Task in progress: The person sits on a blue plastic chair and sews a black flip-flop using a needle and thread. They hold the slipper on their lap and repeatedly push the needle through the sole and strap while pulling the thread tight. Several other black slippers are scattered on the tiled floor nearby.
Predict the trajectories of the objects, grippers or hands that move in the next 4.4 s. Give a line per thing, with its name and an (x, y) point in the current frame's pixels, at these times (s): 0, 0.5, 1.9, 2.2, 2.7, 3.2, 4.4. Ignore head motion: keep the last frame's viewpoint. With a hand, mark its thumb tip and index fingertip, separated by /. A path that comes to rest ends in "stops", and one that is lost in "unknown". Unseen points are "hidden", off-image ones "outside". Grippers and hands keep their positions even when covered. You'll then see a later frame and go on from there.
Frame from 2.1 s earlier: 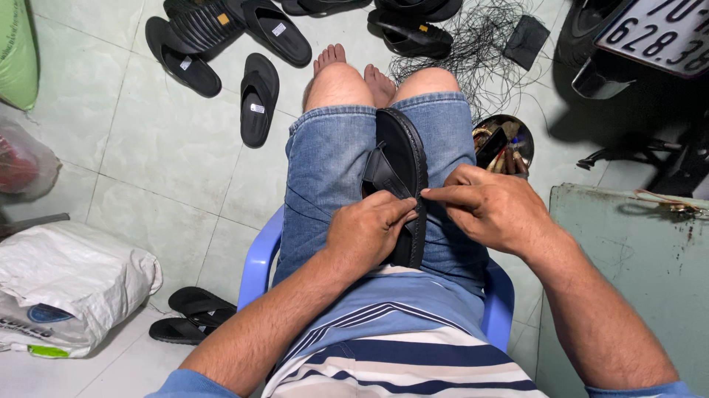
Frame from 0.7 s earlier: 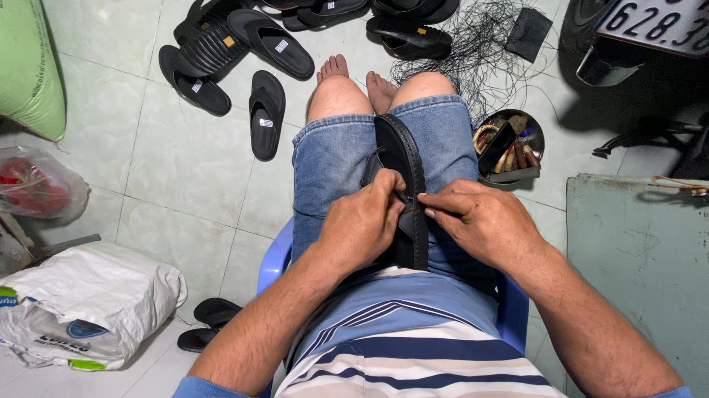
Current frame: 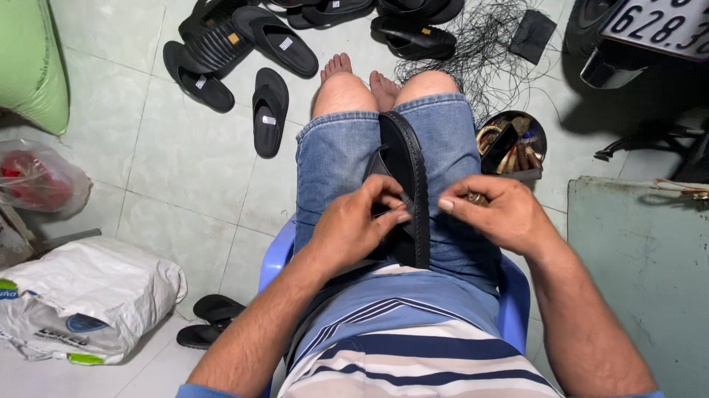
wooden-handled sewing awl: (473, 198) (417, 204) (464, 199) (471, 204) (450, 187) (431, 191) (428, 193)
black sewing thread: (433, 208) (401, 205) (429, 196) (434, 203) (268, 191) hidden hidden
left hand: (405, 214)/(401, 189) (400, 207)/(397, 188) (406, 207)/(407, 187) (408, 217)/(414, 185) (186, 185)/(166, 176) (412, 211)/(412, 195) (392, 219)/(390, 213)
right hand: (443, 204)/(442, 197) (413, 211)/(403, 198) (436, 197)/(427, 191) (444, 210)/(438, 203) (472, 208)/(449, 188) (453, 202)/(434, 193) (441, 204)/(427, 191)

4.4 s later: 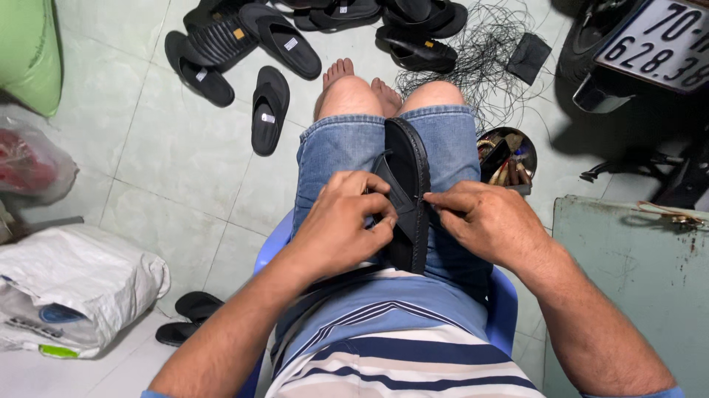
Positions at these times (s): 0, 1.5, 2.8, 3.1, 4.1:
wooden-handled sewing awl: (428, 200) (417, 200) (456, 199) (460, 201) (464, 220)
black sewing thread: hidden hidden (431, 196) (428, 198) (324, 182)
left hand: (393, 223)/(391, 217) (402, 210)/(398, 187) (401, 229)/(399, 235) (424, 219)/(418, 186) (255, 155)/(266, 160)
right hand: (439, 211)/(427, 198) (421, 208)/(410, 193) (434, 196)/(436, 189) (436, 196)/(434, 194) (441, 223)/(439, 209)

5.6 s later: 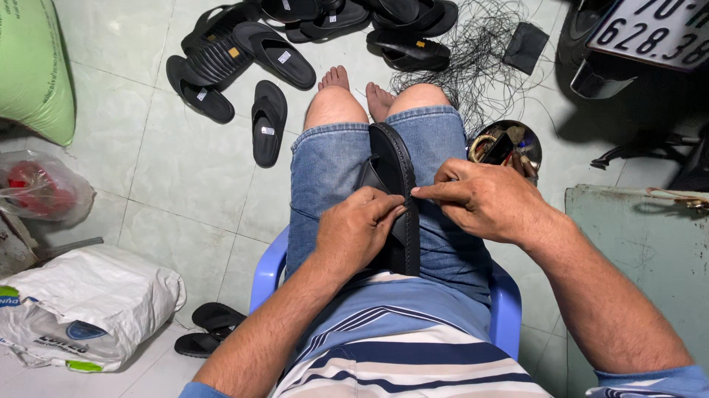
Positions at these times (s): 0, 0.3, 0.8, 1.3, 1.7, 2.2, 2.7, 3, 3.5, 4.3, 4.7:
wooden-handled sewing awl: (419, 196) (420, 195) (415, 195) (416, 195) (417, 196) (419, 195) (465, 192) (450, 197) (671, 131) (453, 197) (455, 201)
left hand: (399, 209)/(403, 203) (406, 207)/(411, 201) (390, 218)/(388, 211) (392, 198)/(397, 182) (393, 204)/(397, 180) (401, 211)/(404, 194) (390, 216)/(387, 188) (387, 218)/(388, 189) (380, 197)/(380, 202) (391, 216)/(389, 180) (389, 205)/(399, 181)
right hand: (442, 204)/(419, 197) (439, 205)/(417, 197) (426, 206)/(416, 197) (425, 202)/(416, 195) (427, 206)/(416, 195) (428, 208)/(413, 196) (431, 201)/(429, 192) (425, 200)/(418, 201) outside (427, 198)/(425, 192) (428, 201)/(424, 197)

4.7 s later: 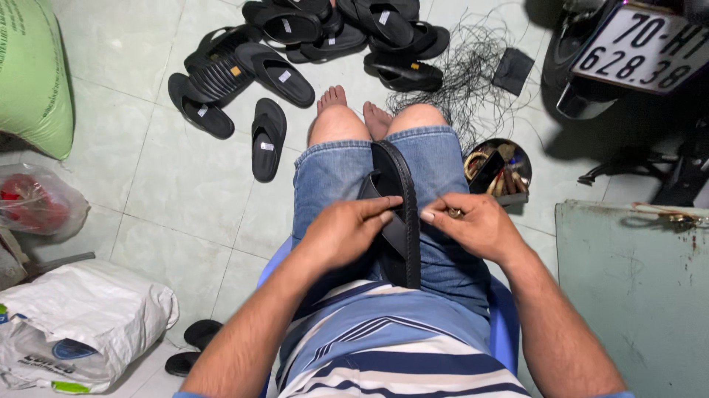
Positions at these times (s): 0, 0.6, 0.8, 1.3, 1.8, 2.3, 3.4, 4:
wooden-handled sewing awl: (454, 212) (429, 201) (418, 203) (419, 201) (421, 201) (419, 204) (461, 193) (458, 173)
black sewing thread: (420, 214) (261, 186) hidden hidden hidden hidden (425, 203) hidden
left hand: (392, 216)/(400, 194) (194, 181)/(171, 164) (386, 211)/(385, 194) (403, 216)/(404, 209) (408, 212)/(411, 204) (392, 220)/(397, 216) (398, 220)/(402, 187) (376, 189)/(378, 184)
right hand: (429, 213)/(424, 208) (440, 213)/(422, 200) (437, 210)/(422, 202) (440, 210)/(420, 204) (432, 205)/(419, 199) (423, 211)/(413, 204) (432, 209)/(431, 205) (436, 174)/(437, 169)

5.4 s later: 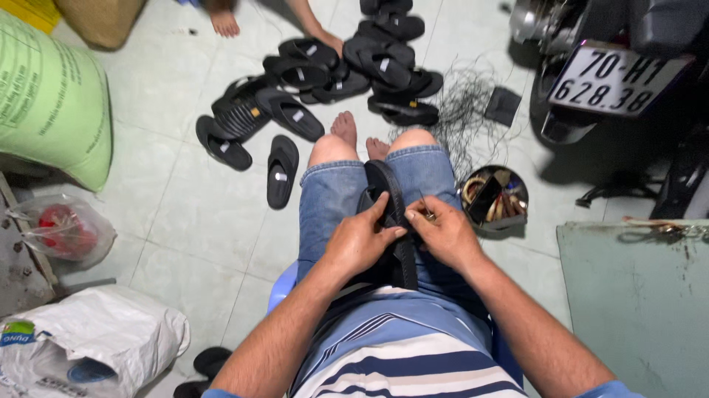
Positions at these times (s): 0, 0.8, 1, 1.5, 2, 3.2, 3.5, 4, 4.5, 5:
black flip-flop: (388, 221) (385, 201) (393, 198) (388, 191) stops
wooden-handled sewing awl: (428, 213) (424, 202) (439, 203) (437, 197) (412, 198) stops
left hand: (401, 230)/(386, 192) (391, 211)/(384, 183) (402, 217)/(397, 189) (233, 193)/(214, 187) (399, 206)/(393, 196) (393, 211)/(398, 203) (386, 209)/(385, 209) (394, 205)/(400, 189) (397, 204)/(396, 186) (389, 204)/(382, 196)
right hand: (410, 213)/(408, 210) (405, 202)/(405, 199) (419, 206)/(420, 204) (444, 199)/(433, 186) (429, 208)/(413, 196) (420, 204)/(410, 193) (416, 204)/(406, 196) (416, 205)/(409, 194) (420, 202)/(410, 193) (424, 206)/(412, 197)

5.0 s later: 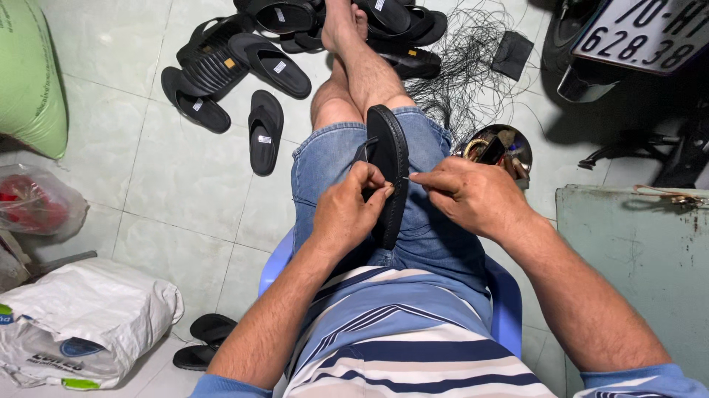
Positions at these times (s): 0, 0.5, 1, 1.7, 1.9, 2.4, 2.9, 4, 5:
wooden-handled sewing awl: (414, 179) (414, 180) (407, 177) (459, 183) (451, 175) (437, 187) (610, 129) (444, 191) (413, 179)
black sewing thread: hidden hidden hidden (415, 186) (415, 173) (415, 177) (480, 158) (413, 193) hidden
left hand: (387, 190)/(380, 181) (393, 192)/(385, 188) (381, 177)/(374, 173) (386, 177)/(384, 168) (388, 196)/(386, 168) (379, 202)/(375, 174) (371, 194)/(366, 199) (391, 194)/(393, 172) (399, 189)/(395, 183)
right hand: (428, 192)/(414, 181) (424, 193)/(412, 181) (414, 187)/(408, 177) (440, 203)/(431, 177) (423, 185)/(425, 181) (410, 191)/(404, 191) (629, 80)/(630, 90) (419, 193)/(418, 191) (431, 189)/(415, 177)

